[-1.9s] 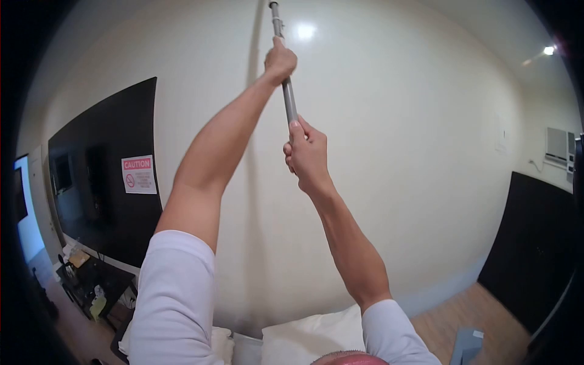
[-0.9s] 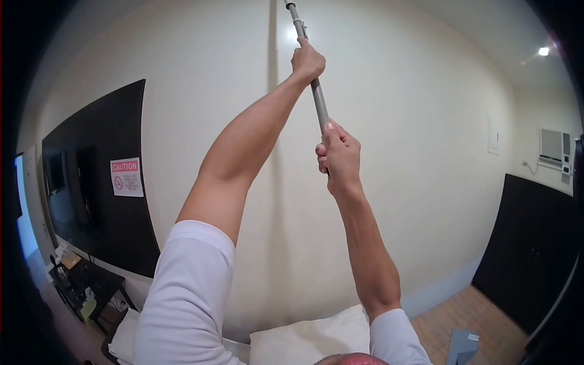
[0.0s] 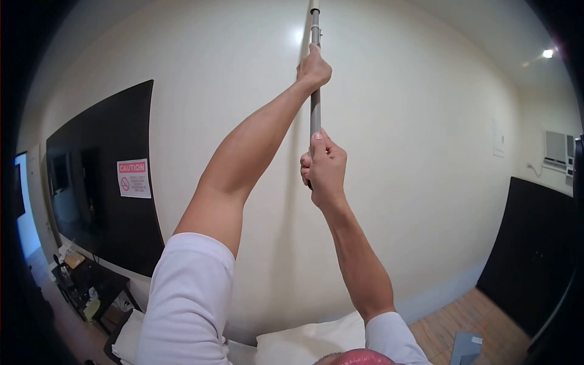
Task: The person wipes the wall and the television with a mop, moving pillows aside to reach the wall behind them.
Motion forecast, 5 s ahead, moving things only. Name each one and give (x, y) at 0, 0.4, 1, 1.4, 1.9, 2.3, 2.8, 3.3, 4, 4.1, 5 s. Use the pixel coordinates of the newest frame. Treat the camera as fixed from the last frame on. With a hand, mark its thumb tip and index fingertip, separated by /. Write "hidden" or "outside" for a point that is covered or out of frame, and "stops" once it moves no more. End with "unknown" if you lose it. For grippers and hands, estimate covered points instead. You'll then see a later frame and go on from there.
long-handled gray flat mop: (316, 30) (326, 13) outside (310, 9) (351, 22) (354, 25) (316, 13) (335, 13) (335, 17) (343, 19) (360, 18)
left hand: (320, 61)/(311, 44) (325, 46)/(313, 26) (288, 29)/(270, 13) (326, 44)/(301, 23) (359, 58)/(340, 34) (362, 59)/(346, 37) (336, 49)/(313, 30) (343, 47)/(327, 29) (353, 49)/(332, 30) (358, 50)/(338, 31) (369, 57)/(351, 31)
right hand: (318, 131)/(314, 126) (324, 133)/(319, 125) (321, 122)/(300, 124) (357, 131)/(339, 129) (388, 142)/(375, 134) (378, 130)/(367, 123) (371, 119)/(359, 113) (370, 112)/(360, 107) (375, 107)/(365, 103) (376, 107)/(364, 103) (389, 131)/(374, 124)

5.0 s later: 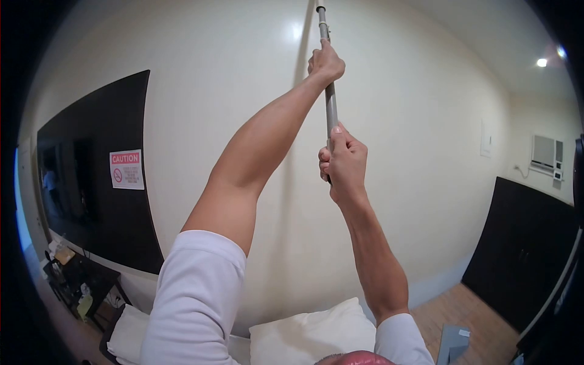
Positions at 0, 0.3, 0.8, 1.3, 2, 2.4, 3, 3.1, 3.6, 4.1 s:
long-handled gray flat mop: (323, 27) (320, 17) (304, 12) (271, 12) (316, 32) (322, 31) (315, 46) (316, 53) (324, 39) (332, 50)
left hand: (335, 61)/(320, 37) (327, 50)/(313, 28) (309, 42)/(293, 22) (283, 35)/(270, 20) (332, 59)/(314, 40) (338, 64)/(320, 40) (300, 72)/(327, 59) (307, 83)/(328, 64) (326, 62)/(324, 45) (338, 77)/(330, 51)
right hand: (337, 125)/(328, 119) (335, 123)/(325, 115) (330, 122)/(318, 113) (307, 103)/(296, 97) (343, 117)/(335, 111) (355, 119)/(343, 116) (359, 146)/(348, 146) (360, 151)/(350, 152) (355, 134)/(353, 127) (351, 148)/(343, 139)

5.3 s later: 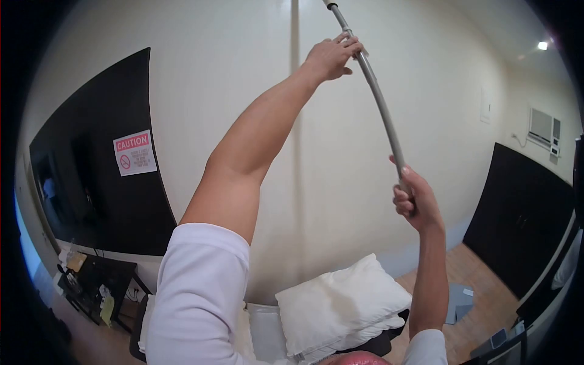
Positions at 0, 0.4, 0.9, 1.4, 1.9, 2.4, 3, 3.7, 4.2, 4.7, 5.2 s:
long-handled gray flat mop: (345, 26) (378, 18) (361, 37) (368, 102) (369, 195) (374, 266) (380, 320) (435, 161) (379, 196) (300, 262) (310, 263)
left hand: (349, 67)/(364, 45) (385, 45)/(388, 40) (379, 76)/(367, 68) (389, 152)/(374, 139) (396, 251)/(381, 245) (406, 321)/(394, 316) (412, 353)/(402, 351) (500, 207)/(471, 201) (411, 187)/(401, 190) (332, 256)/(333, 257) (317, 273)/(319, 270)
right hand: (410, 164)/(395, 160) (447, 184)/(445, 165) (398, 213)/(394, 195) (398, 292)/(399, 274) (412, 364)/(409, 351) outside outside unknown

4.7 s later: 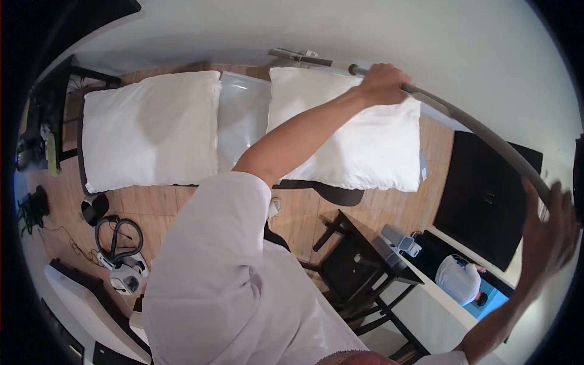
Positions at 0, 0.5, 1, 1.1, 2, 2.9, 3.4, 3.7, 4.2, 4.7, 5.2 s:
long-handled gray flat mop: (361, 72) (362, 65) (363, 71) (366, 76) (418, 358) (304, 151) (322, 110) hidden hidden hidden hidden
left hand: (408, 90)/(405, 90) (348, 68)/(352, 65) (358, 70)/(354, 68) (366, 77)/(358, 76) (425, 350)/(409, 351) (302, 210)/(301, 206) (313, 196)/(311, 194) (527, 221)/(559, 252) unknown
right hand: (534, 184)/(556, 194) (446, 79)/(455, 86) (467, 113)/(488, 121) (481, 141)/(500, 153) outside (277, 253)/(280, 250) (282, 252)/(284, 243) (287, 245)/(284, 230) unknown

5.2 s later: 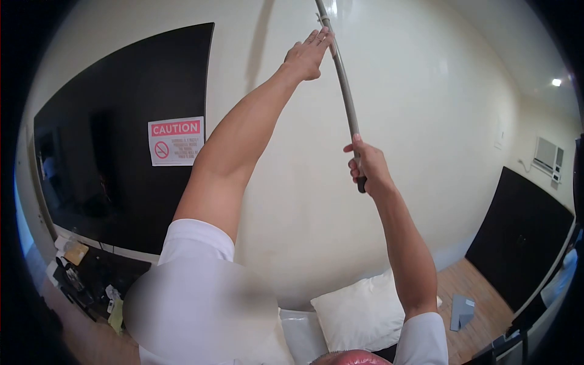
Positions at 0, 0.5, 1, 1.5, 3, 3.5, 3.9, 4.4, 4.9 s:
long-handled gray flat mop: (324, 16) (350, 41) (363, 26) (367, 67) (434, 233) (446, 269) (420, 290) (351, 283) (306, 292)
left hand: (305, 60)/(334, 33) (340, 82)/(362, 55) (335, 53)/(362, 33) (346, 104)/(373, 84) (431, 228)/(419, 218) (438, 267)/(425, 259) (410, 292)/(399, 282) (357, 286)/(348, 280) (317, 303)/(314, 298)
right hand: (356, 131)/(348, 150) (400, 186)/(390, 203) (410, 203)/(397, 182) (403, 234)/(391, 222) (496, 336)/(493, 337) unknown

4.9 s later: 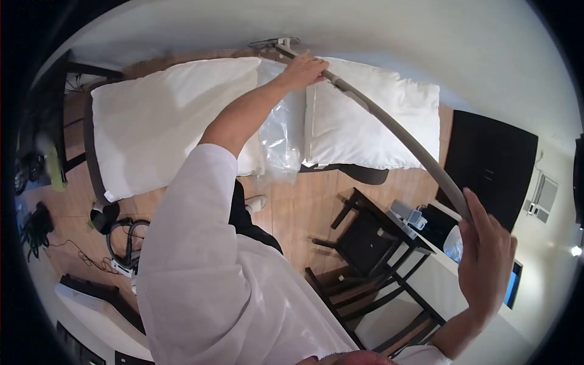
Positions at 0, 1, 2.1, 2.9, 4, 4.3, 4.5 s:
long-handled gray flat mop: (329, 76) (319, 153) (304, 184) (388, 154) hidden hidden hidden
left hand: (323, 76)/(322, 67) (312, 143)/(312, 140) (326, 195)/(321, 192) (459, 177)/(460, 179) unknown
right hand: (469, 220)/(471, 191) (364, 285)/(370, 285) (291, 254)/(292, 256) (290, 243)/(291, 229) unknown

